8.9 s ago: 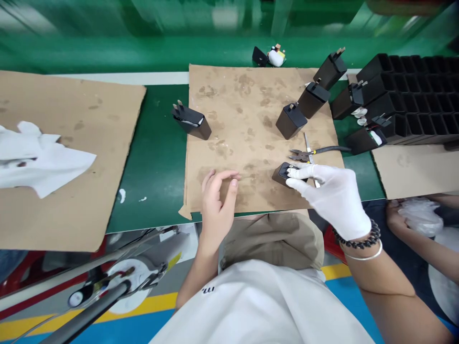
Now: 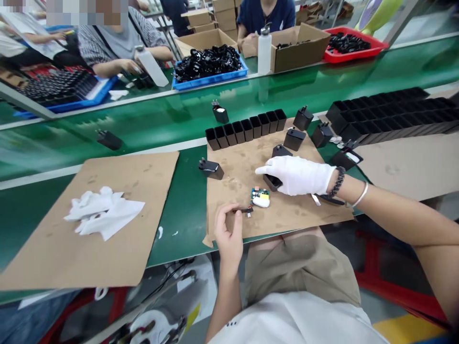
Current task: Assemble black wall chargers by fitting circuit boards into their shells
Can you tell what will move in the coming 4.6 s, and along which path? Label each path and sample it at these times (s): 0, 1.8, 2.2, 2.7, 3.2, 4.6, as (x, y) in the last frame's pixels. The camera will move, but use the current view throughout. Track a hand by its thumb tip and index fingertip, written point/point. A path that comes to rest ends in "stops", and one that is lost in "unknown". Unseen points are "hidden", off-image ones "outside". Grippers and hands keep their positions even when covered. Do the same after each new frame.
circuit board with plug cap: (260, 197) (346, 184) (337, 189) (338, 189) (332, 181) (329, 201)
black charger shell: (273, 181) (291, 173) (277, 185) (287, 191) (299, 189) (307, 204)
left hand: (239, 211)/(240, 208) (303, 212)/(281, 187) (282, 192)/(281, 180) (296, 209)/(280, 177) (300, 207)/(292, 180) (297, 218)/(313, 190)
right hand: (280, 180)/(257, 170) (356, 173)/(321, 162) (350, 179)/(316, 171) (355, 178)/(329, 170) (346, 177)/(338, 165) (324, 226)/(346, 198)

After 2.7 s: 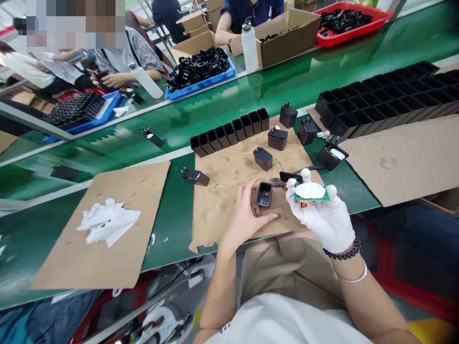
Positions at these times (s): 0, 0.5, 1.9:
circuit board with plug cap: (311, 193) (305, 184) (281, 211)
black charger shell: (264, 195) (278, 192) (274, 211)
left hand: (275, 212)/(260, 180) (281, 211)/(273, 183) (272, 224)/(282, 195)
right hand: (326, 180)/(303, 171) (317, 180)/(312, 166) (280, 236)/(288, 211)

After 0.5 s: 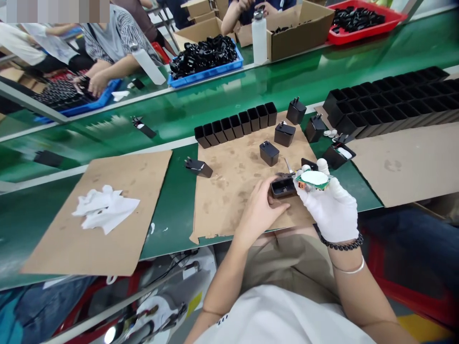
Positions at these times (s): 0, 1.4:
circuit board with plug cap: (313, 180) (294, 204)
black charger shell: (283, 187) (282, 205)
left hand: (285, 206)/(278, 178) (277, 218)/(291, 190)
right hand: (327, 176)/(322, 162) (291, 229)/(305, 203)

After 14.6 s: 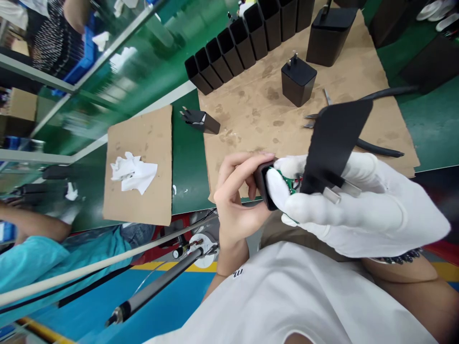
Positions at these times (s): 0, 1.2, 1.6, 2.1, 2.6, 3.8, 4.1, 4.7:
circuit board with plug cap: (281, 186) (287, 140) hidden hidden hidden hidden hidden hidden
black charger shell: (265, 184) (287, 153) (277, 152) (279, 148) (286, 138) (285, 139) (293, 139) (276, 144)
circuit board with plug cap: hidden (173, 23) (173, 23) (148, 5) outside (208, 122) (226, 154) (226, 154)
left hand: (281, 202)/(275, 161) (296, 160)/(286, 140) (271, 168)/(270, 159) unknown
right hand: (267, 194)/(266, 208) (296, 148)/(296, 140) (282, 156)/(278, 144) (286, 157)/(275, 144) (286, 147)/(282, 138) (284, 146)/(282, 138) (288, 149)/(283, 137) (277, 151)/(274, 146)

